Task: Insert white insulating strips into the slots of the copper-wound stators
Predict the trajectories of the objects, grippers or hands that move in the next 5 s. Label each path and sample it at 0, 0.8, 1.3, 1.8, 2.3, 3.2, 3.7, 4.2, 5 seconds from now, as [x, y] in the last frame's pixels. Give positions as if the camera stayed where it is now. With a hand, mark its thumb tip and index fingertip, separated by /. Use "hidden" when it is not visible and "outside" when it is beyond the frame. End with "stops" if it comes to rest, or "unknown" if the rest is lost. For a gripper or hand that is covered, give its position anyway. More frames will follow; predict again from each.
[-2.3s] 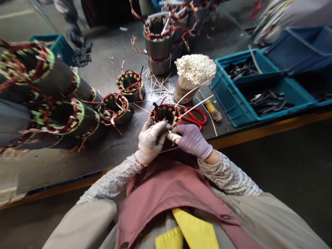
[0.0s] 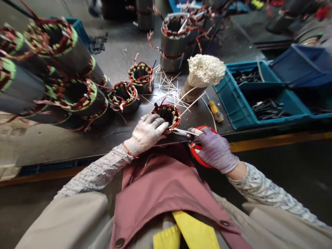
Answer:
copper-wound stator: [166, 118] [166, 117] [164, 117] [143, 109] [117, 81] [118, 88] [117, 82] stops
copper-wound stator: [141, 77] [141, 77] [141, 77] [141, 77] [142, 76] [160, 96] [160, 108] [160, 112] [159, 114]
red-handled scissors: [196, 142] [200, 137] [197, 129] [204, 137] [195, 120] stops
left hand: [165, 133]/[168, 124] [160, 135]/[167, 123] [170, 129]/[177, 116] [143, 102]/[143, 85] [131, 90]/[128, 69] [136, 89]/[135, 70] [163, 119]/[163, 111] [161, 125]/[161, 121] [160, 131]/[161, 123]
right hand: [192, 143]/[188, 131] [195, 132]/[192, 122] [188, 126]/[183, 116] [195, 131]/[192, 123] [153, 90]/[146, 77] [170, 106]/[166, 95] [200, 83]/[203, 80] unknown

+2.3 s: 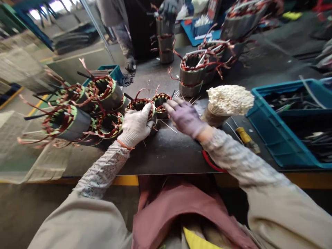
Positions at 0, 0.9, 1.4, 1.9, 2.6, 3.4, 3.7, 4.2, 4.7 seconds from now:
copper-wound stator: [141, 113] [142, 120] [141, 116] stops
copper-wound stator: [162, 106] [179, 123] [179, 133] [178, 139] stops
white insulating strip: hidden hidden hidden hidden [207, 171] [198, 177] [193, 179] [188, 172] [188, 172]
left hand: [152, 122]/[150, 105] [156, 124]/[156, 108] [182, 148]/[181, 139] [180, 156]/[180, 150] [178, 161]/[180, 152] [182, 158]/[183, 149] [182, 158]/[184, 145] stops
right hand: [171, 121]/[165, 109] [188, 136]/[184, 125] [222, 116]/[225, 111] unknown

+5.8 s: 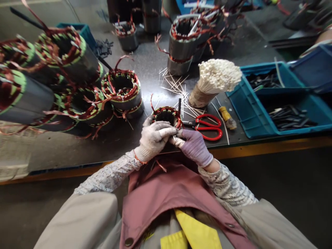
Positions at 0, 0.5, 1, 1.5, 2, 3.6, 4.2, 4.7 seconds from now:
copper-wound stator: [166, 120] [166, 121] [167, 120] [167, 119] [170, 120] [170, 120] [173, 118] [173, 117]
white insulating strip: [174, 138] [175, 138] [175, 134] [177, 136] [180, 138] [208, 122] [211, 117] [211, 117]
left hand: [171, 131]/[176, 132] [171, 132]/[176, 133] [173, 132]/[176, 132] [170, 134]/[175, 124] [170, 139]/[177, 121] [168, 134]/[177, 128] [172, 131]/[178, 119] [173, 131]/[178, 119]
right hand: [167, 140]/[172, 144] [170, 136]/[173, 135] [175, 134]/[173, 136] [173, 141]/[177, 143] [187, 125]/[196, 137] [208, 93]/[201, 86] [200, 176]/[196, 175] [194, 172]/[192, 171]

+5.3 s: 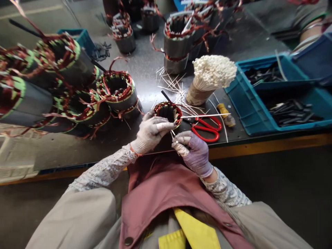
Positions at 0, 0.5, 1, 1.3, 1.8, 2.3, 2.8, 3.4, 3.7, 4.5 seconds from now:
copper-wound stator: [168, 116] [167, 115] [166, 118] [166, 120] [165, 124] [170, 117] stops
white insulating strip: [206, 116] [206, 116] [213, 114] [197, 118] [198, 102] [188, 96] [192, 90] stops
white insulating strip: [173, 136] [173, 129] [173, 116] [178, 139] [196, 130] [209, 109] stops
white insulating strip: hidden hidden hidden hidden hidden [184, 146] [179, 146] [178, 137] [176, 134] [175, 137]
left hand: [171, 128]/[174, 128] [169, 129]/[173, 128] [166, 133]/[173, 129] [152, 126]/[159, 127] [156, 137]/[165, 132] [171, 134]/[173, 125] [170, 133]/[177, 116] [172, 132]/[178, 129] stops
right hand: [174, 142]/[174, 143] [168, 130]/[172, 131] [171, 89]/[170, 105] [199, 71]/[203, 74] [225, 44]/[225, 48] [194, 175]/[192, 174] [186, 169]/[184, 168] [178, 143]/[176, 144] [174, 136]/[176, 139] [175, 139]/[175, 142]

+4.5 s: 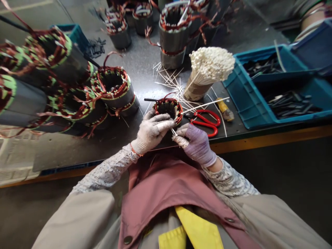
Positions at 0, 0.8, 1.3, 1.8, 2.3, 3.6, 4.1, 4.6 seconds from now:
white insulating strip: [174, 133] [174, 133] [173, 132] [173, 132] [173, 132] [174, 126] [173, 134] [188, 136]
left hand: [169, 127]/[175, 126] [169, 127]/[174, 125] [169, 126]/[174, 125] [169, 127]/[174, 125] [169, 127]/[173, 124] [168, 128]/[174, 125] [169, 129]/[175, 126] [169, 140]/[170, 120]
right hand: [173, 135]/[174, 138] [173, 135]/[173, 137] [172, 135]/[173, 137] [171, 134]/[172, 136] [171, 136]/[173, 137] [169, 129]/[172, 126] [186, 128]/[182, 139] unknown

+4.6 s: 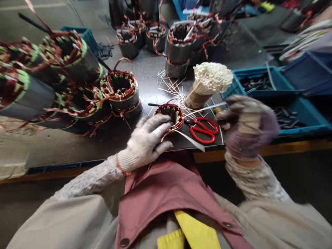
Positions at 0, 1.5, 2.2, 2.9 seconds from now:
copper-wound stator: [169, 118] [164, 123] [164, 121] [162, 120]
red-handled scissors: [200, 129] [189, 149] [199, 141] [204, 138]
white insulating strip: [205, 109] [197, 115] hidden hidden
white insulating strip: [190, 140] [184, 125] hidden hidden
left hand: [172, 142]/[173, 124] [167, 138]/[170, 125] [161, 136]/[168, 126] [165, 148]/[177, 126]

